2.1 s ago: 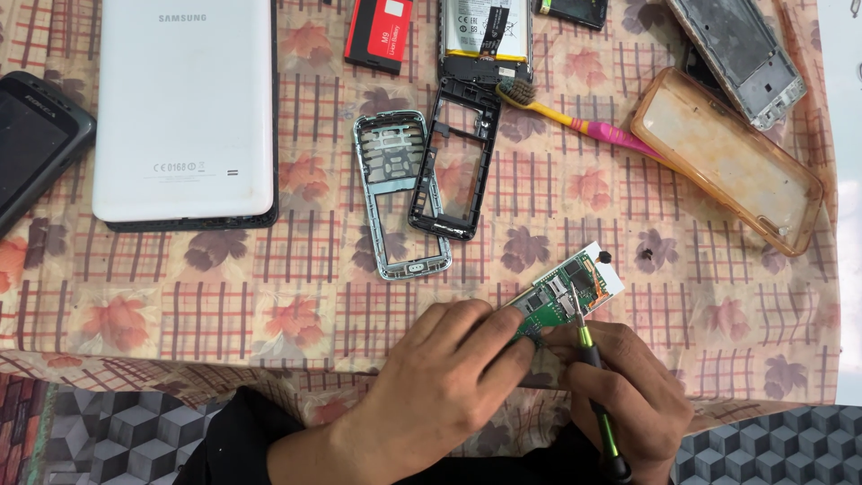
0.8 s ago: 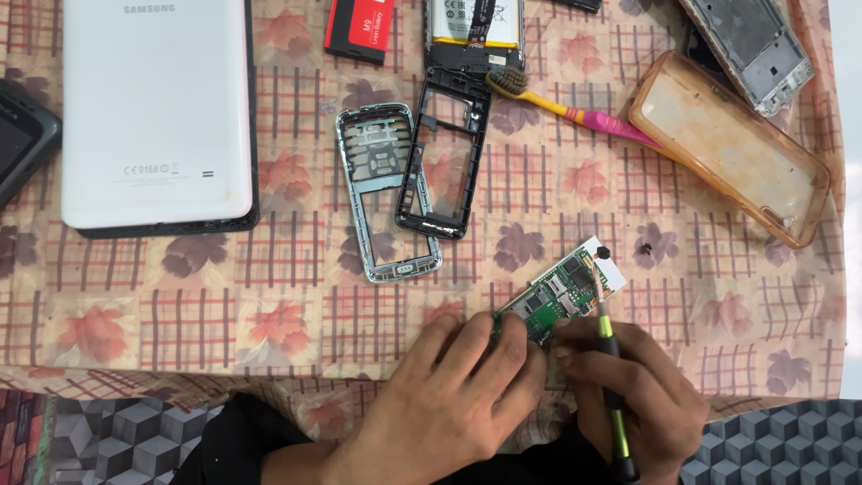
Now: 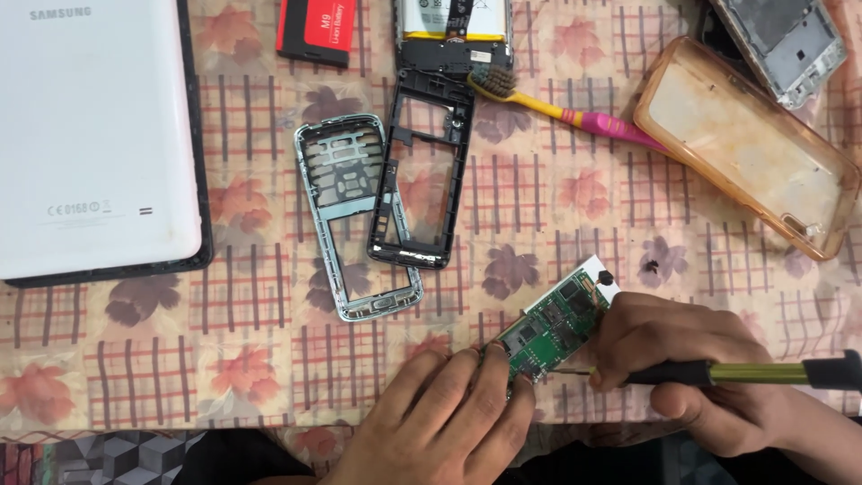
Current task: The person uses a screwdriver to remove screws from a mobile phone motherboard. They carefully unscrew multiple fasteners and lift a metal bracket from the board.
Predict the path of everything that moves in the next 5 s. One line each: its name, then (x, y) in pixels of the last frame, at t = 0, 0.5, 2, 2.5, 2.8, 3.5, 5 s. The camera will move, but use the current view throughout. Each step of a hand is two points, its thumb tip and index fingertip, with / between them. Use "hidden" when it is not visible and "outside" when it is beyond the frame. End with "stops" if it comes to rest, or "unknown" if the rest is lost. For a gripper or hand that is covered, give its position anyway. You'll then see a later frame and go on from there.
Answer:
green and black screwdriver: (700, 372) (686, 391) (730, 391) (708, 354) (718, 330) (737, 307) (729, 285)
left hand: (508, 402)/(520, 381) (510, 411)/(517, 385) (501, 412)/(515, 370) (509, 388)/(518, 354) (513, 387)/(522, 366) (442, 363)/(445, 337) (424, 347)/(427, 311)
right hand: (664, 397)/(609, 381) (647, 418)/(594, 389) (681, 394)/(623, 370) (677, 379)/(617, 371) (694, 352)/(625, 352) (733, 335)/(650, 345) (721, 295)/(646, 314)

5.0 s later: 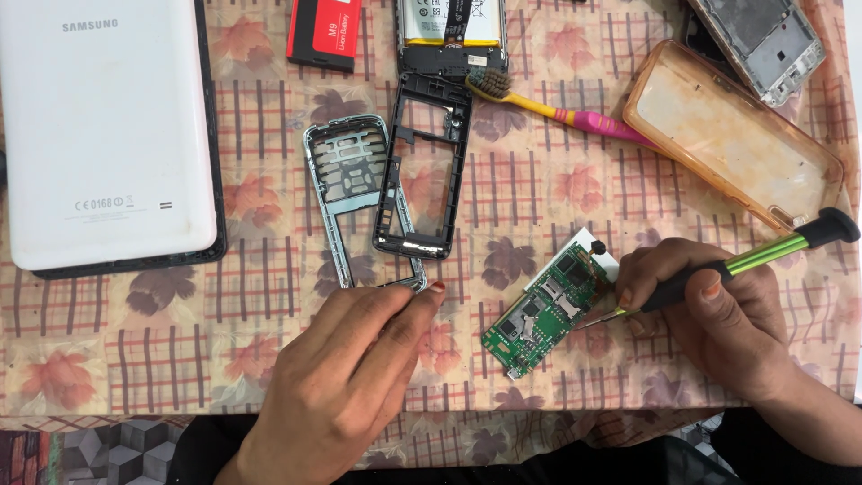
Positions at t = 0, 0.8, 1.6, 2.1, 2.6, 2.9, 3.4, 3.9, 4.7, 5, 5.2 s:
green and black screwdriver: (721, 269) (719, 272) (722, 280) (721, 284) (650, 321) (585, 318) (575, 317) (653, 323) (633, 256) (720, 272) (675, 271)
green phone circuit board: (545, 307) (545, 307) (545, 307) (545, 307) (554, 299) (547, 314) (526, 338) (543, 310) (563, 305) stops
left hand: (422, 334)/(424, 298) (414, 339)/(414, 312) (241, 420)/(243, 383) (332, 401)/(314, 390) (501, 386)/(499, 357) (495, 392)/(490, 370) (491, 392)/(487, 371) (498, 385)/(486, 359) (512, 405)/(505, 346) stops
right hand: (712, 278)/(640, 299) (707, 283)/(638, 295) (704, 293)/(635, 303) (706, 300)/(641, 308) (608, 331)/(595, 326) (546, 326)/(551, 314) (552, 361)/(540, 332) (579, 350)/(572, 314) (572, 231)/(575, 227) (732, 256)/(617, 315) (660, 270)/(597, 309)

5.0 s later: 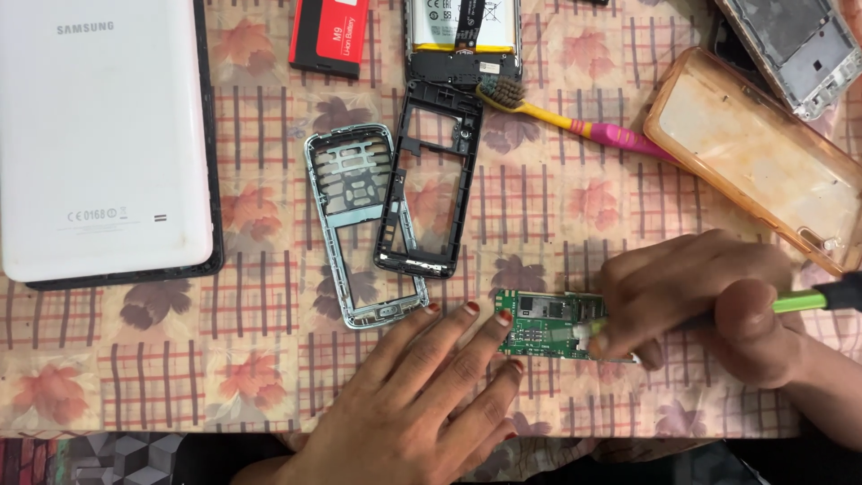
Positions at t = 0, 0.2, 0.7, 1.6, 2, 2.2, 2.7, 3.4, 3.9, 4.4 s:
green and black screwdriver: (734, 309) (685, 301) (668, 277) (575, 253) (683, 388) (671, 374) (627, 388) (586, 401) (590, 391) hidden
green phone circuit board: (566, 326) (562, 327) (560, 324) (560, 377) (528, 397) (498, 386) (497, 388) (498, 386) (495, 382) (490, 365)
left hand: (512, 429)/(503, 370) (512, 432)/(502, 365) (514, 426)/(500, 350) (499, 392)/(476, 392) (515, 406)/(485, 368) (490, 386)/(478, 351) (495, 404)/(478, 330) (492, 392)/(475, 329) (485, 385)/(470, 337) (481, 379)/(460, 314)
right hand: (747, 294)/(622, 344) (668, 301)/(601, 333) (601, 291)/(594, 294) (519, 301)/(530, 305) (621, 423)/(597, 390) (649, 454)/(601, 367) (610, 433)/(575, 371) (608, 433)/(562, 378) (604, 437)/(555, 367) (598, 403)/(597, 354)

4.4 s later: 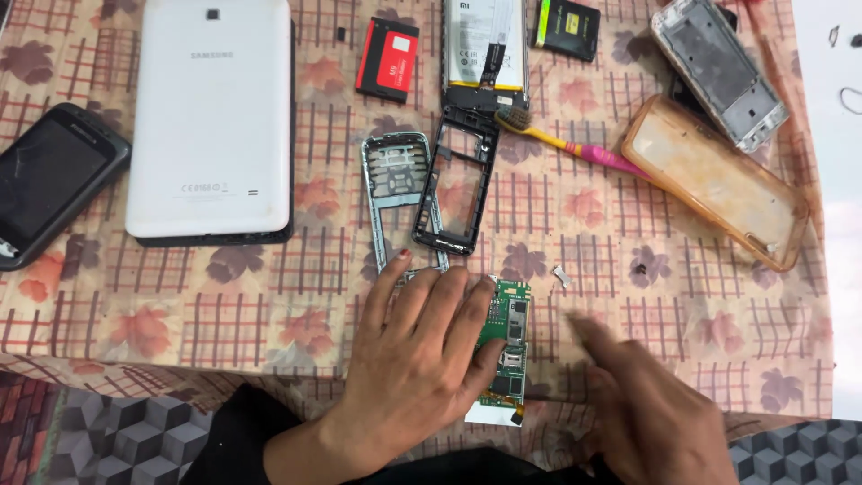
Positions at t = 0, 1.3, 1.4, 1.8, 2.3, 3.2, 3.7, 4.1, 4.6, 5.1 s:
green and black screwdriver: hidden (662, 402) (653, 394) (651, 362) (613, 373) (580, 473) (587, 467) (549, 431) (677, 409) (615, 453)
green phone circuit board: (502, 348) (565, 349) (565, 351) (566, 350) (550, 387) (520, 356) (523, 350) (512, 316) (519, 321) (522, 320)
left hand: (498, 346)/(482, 286) (507, 368)/(502, 313) (506, 371)/(502, 319) (511, 404)/(502, 349) (562, 467)/(530, 394) (542, 423)/(554, 420) (548, 418)/(558, 413) (544, 385)/(555, 367) (552, 402)/(556, 381) (551, 407)/(556, 381)
right hand: (599, 383)/(597, 336) (605, 404)/(659, 403) (612, 404)/(654, 393) (627, 377)/(653, 356) (589, 367)/(607, 339) (588, 429)/(582, 366) (604, 446)/(601, 395) (556, 421)/(572, 382) (697, 426)/(642, 399) (636, 459)/(598, 423)

